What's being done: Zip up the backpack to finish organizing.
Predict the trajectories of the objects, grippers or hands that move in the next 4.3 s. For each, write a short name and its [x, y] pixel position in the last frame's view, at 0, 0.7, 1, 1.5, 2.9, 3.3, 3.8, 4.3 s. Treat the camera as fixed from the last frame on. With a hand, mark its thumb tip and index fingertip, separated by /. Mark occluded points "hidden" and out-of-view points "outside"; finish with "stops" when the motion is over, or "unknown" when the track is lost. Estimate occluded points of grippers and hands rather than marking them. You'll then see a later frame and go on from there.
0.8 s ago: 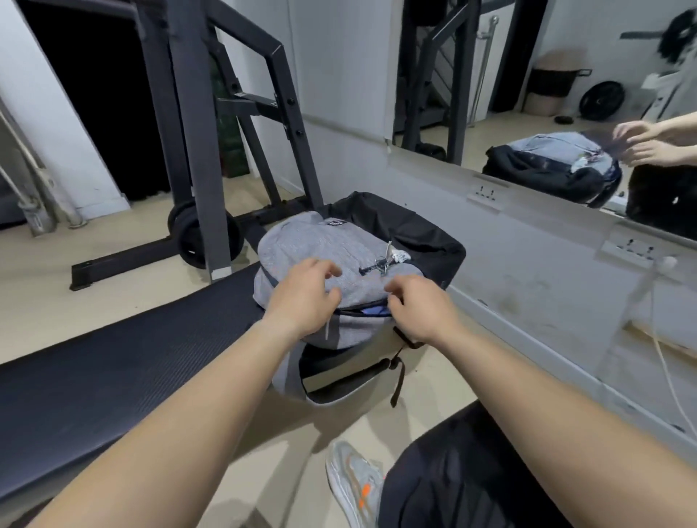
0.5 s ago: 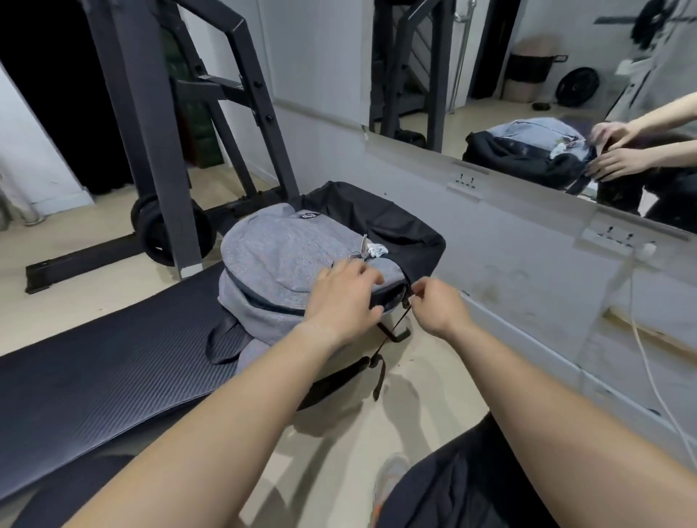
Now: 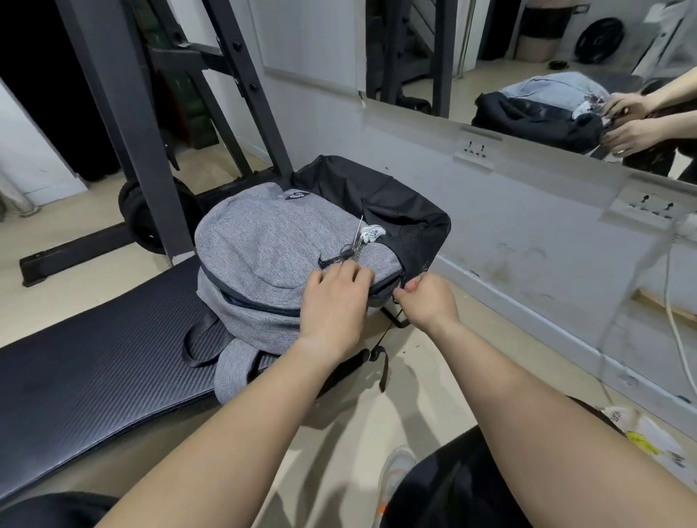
gray and black backpack: [314, 248] [312, 253] [313, 252] [315, 248] [304, 260] [298, 269] [310, 265] [314, 254]
left hand: [356, 302]/[364, 283] [389, 305]/[389, 277] [401, 287]/[396, 282] [373, 290]/[376, 289] [193, 278]/[198, 279] [189, 257]/[191, 254] [206, 225]/[207, 221] [192, 230]/[192, 223]
right hand: [399, 293]/[408, 302] [391, 295]/[399, 303] [408, 279]/[398, 289] [407, 274]/[397, 271] [238, 298]/[247, 293] [194, 274]/[222, 272] [210, 304]/[223, 299] [189, 258]/[205, 259]

